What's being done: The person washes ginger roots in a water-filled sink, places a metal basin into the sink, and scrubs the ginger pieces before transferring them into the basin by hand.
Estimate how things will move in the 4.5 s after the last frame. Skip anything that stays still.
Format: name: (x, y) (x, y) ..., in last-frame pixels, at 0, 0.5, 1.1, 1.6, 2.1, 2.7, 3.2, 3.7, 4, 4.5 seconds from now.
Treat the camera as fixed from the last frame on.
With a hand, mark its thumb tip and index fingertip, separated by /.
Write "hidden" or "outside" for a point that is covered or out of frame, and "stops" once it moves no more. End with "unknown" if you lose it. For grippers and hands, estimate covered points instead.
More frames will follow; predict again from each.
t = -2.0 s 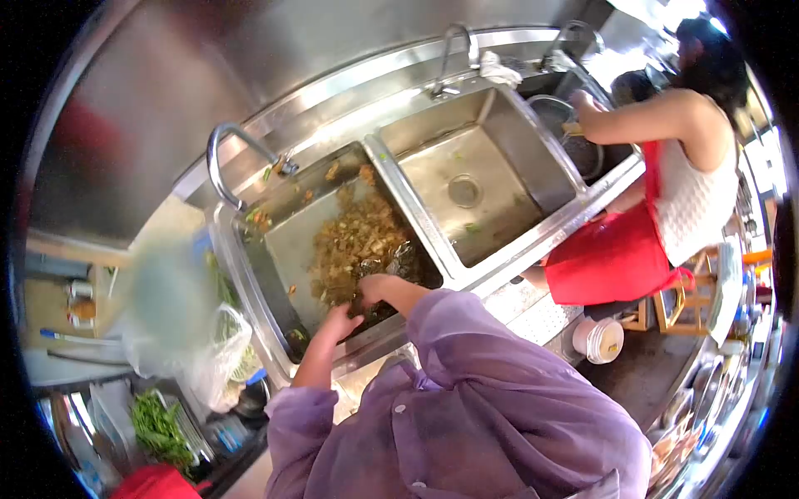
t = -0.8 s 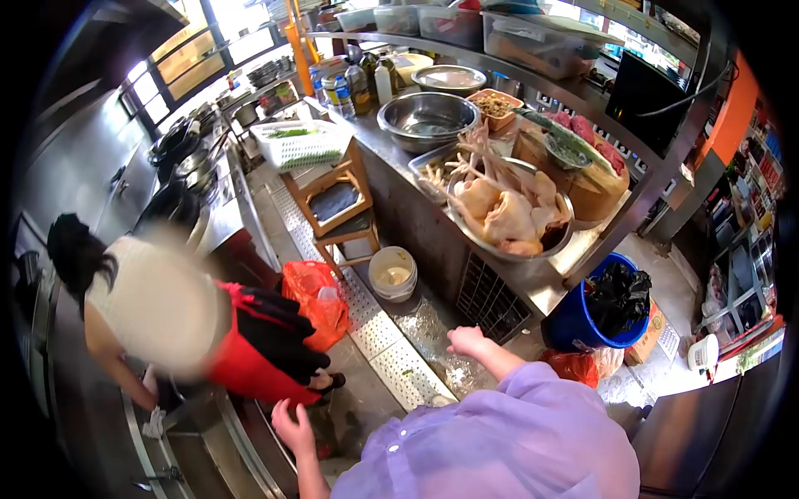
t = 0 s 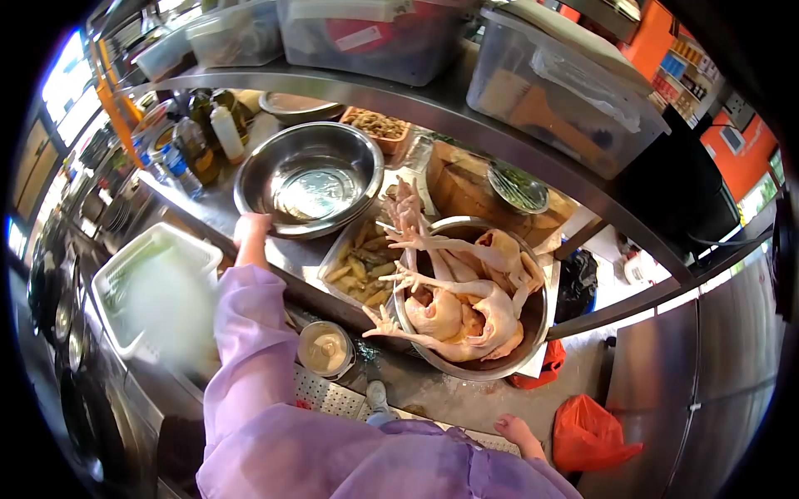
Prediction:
large steel basin: (308, 178) (309, 175) (305, 164) (260, 190) outside hidden hidden hidden outside outside
left hand: (269, 217)/(261, 228) (259, 206)/(258, 211) (246, 174)/(246, 179) (170, 256)/(169, 264) outside unknown
right hand: (494, 426)/(500, 420) (483, 418)/(489, 414) (487, 423)/(491, 424) (483, 411)/(482, 405) (510, 403)/(486, 409) outside outside unknown

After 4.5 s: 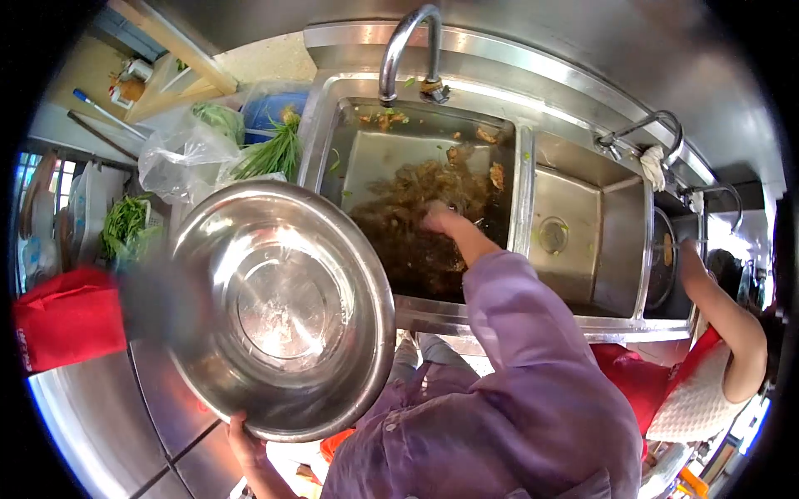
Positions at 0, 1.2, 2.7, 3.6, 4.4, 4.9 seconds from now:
large steel basin: (281, 309) (433, 263) (567, 227) stops
left hand: (239, 412)/(244, 403) (342, 349)/(342, 338) (541, 355)/(547, 351) (364, 216)/(359, 232) (381, 176)/(399, 186) (375, 182)/(375, 186)
right hand: (414, 221)/(417, 214) (543, 249)/(544, 227) (599, 139)/(592, 140) (405, 231)/(412, 236) (395, 179)/(398, 182) (380, 177)/(386, 165)

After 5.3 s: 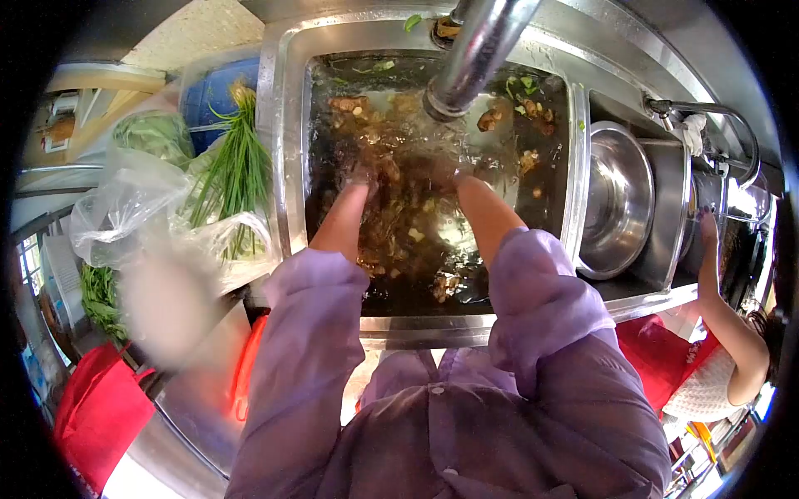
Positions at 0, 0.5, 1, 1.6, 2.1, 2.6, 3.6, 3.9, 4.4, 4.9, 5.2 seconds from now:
handful of ginger pieces: hidden hidden hidden hidden hidden hidden hidden hidden (423, 219) (513, 201) (622, 220)
left hand: (385, 172)/(368, 162) (398, 219)/(401, 226) (392, 186)/(406, 169) (377, 165)/(361, 152) (373, 198)/(377, 202) (396, 190)/(420, 203) (372, 162)/(376, 160) (382, 178)/(382, 175) (416, 188)/(422, 193) (537, 191)/(519, 168) (633, 202)/(622, 186)
right hand: (413, 174)/(410, 154) (431, 208)/(431, 209) (404, 192)/(413, 170) (400, 145)/(411, 122) (429, 189)/(429, 174) (420, 201)/(431, 196) (418, 169)/(421, 147) (441, 195)/(445, 182) (437, 205)/(438, 200) (548, 189)/(528, 170) (637, 209)/(624, 196)

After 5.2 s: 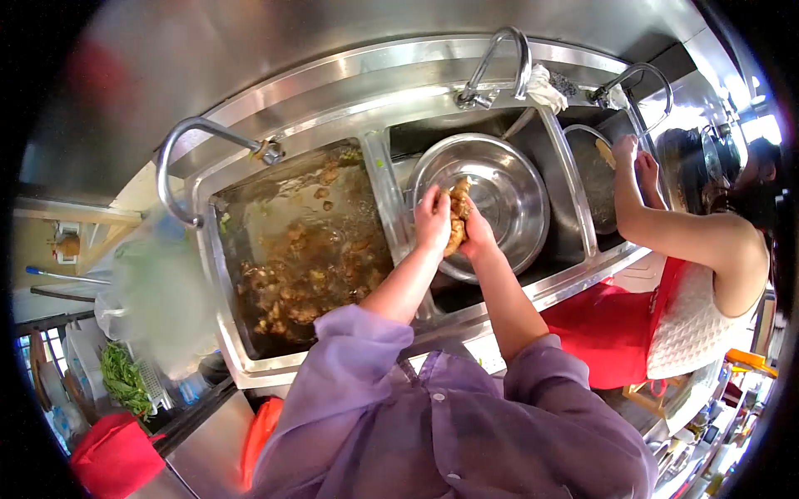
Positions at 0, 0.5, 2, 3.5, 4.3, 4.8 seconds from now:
handful of ginger pieces: (457, 216) (443, 221) (356, 197) stops
left hand: (443, 196)/(436, 188) (412, 201)/(412, 200) (294, 272)/(315, 271) (273, 277)/(270, 277) (270, 281)/(269, 278) (267, 279)/(263, 279)
right hand: (463, 198)/(448, 195) (452, 185)/(459, 175) (287, 268)/(306, 260) (313, 258)/(320, 252) (312, 254)/(320, 244) (317, 252)/(315, 238)

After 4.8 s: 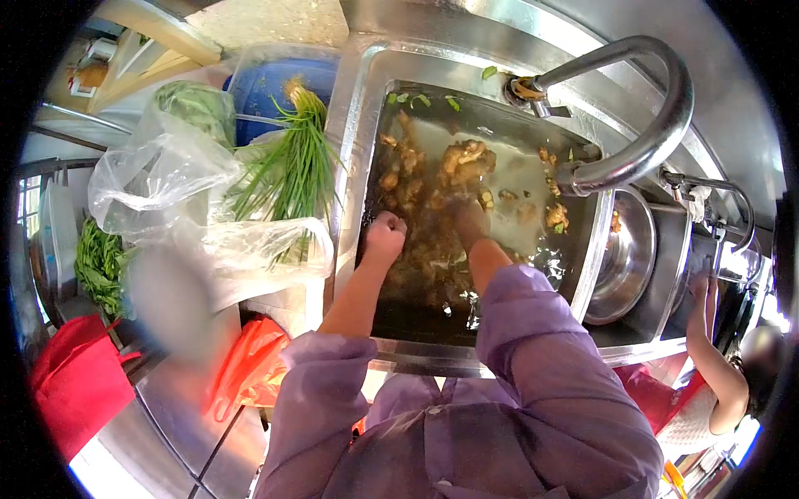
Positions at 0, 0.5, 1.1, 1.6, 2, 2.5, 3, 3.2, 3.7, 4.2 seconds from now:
handful of ginger pieces: hidden hidden hidden (419, 245) (468, 270) (631, 277) hidden hidden hidden hidden
handful of ginger pieces: hidden hidden hidden hidden hidden hidden hidden hidden (451, 282) (505, 288)
left hand: (402, 225)/(393, 221) (402, 225)/(395, 225) (390, 182)/(392, 193) (409, 212)/(424, 216) (470, 243)/(486, 247) (643, 296)/(633, 274) (439, 267)/(408, 245) (423, 268)/(398, 259) (449, 250)/(432, 256) (500, 269)/(512, 270)
right hand: (457, 214)/(460, 196) (463, 214)/(471, 209) (438, 170)/(447, 149) (414, 209)/(419, 208) (481, 245)/(473, 233) (634, 273)/(634, 262) (516, 258)/(522, 247) (506, 270)/(510, 263) (468, 263)/(459, 271) (517, 278)/(516, 262)

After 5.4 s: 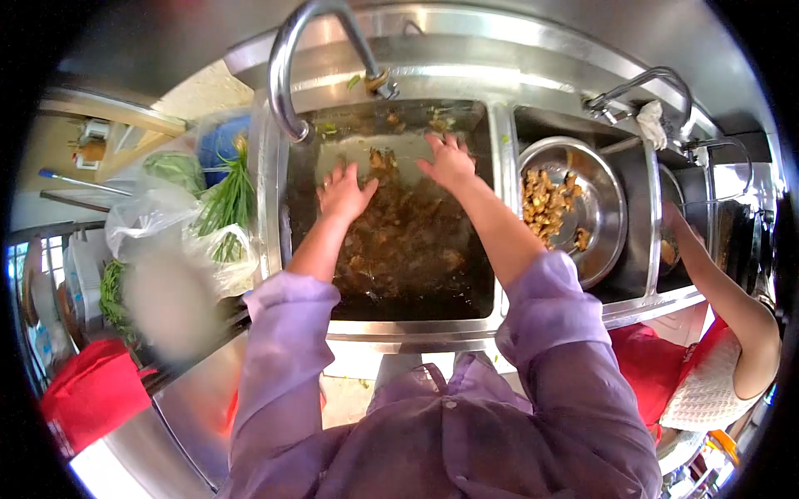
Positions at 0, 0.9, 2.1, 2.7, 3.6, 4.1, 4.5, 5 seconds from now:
handful of ginger pieces: hidden (373, 251) (559, 232) hidden hidden hidden hidden hidden
handful of ginger pieces: hidden hidden hidden hidden (380, 269) (392, 267) (549, 228) (564, 240)
left hand: (376, 186)/(351, 166) (364, 212)/(372, 227) (559, 232)/(552, 204) (376, 200)/(357, 184) (368, 244)/(375, 256) (386, 224)/(403, 229) (556, 197)/(552, 193) (482, 195)/(466, 187)
right hand: (426, 167)/(437, 145) (375, 217)/(377, 230) (568, 209)/(579, 207) (387, 192)/(397, 186) (377, 240)/(383, 249) (395, 222)/(394, 218) (569, 198)/(553, 187) (602, 190)/(605, 182)

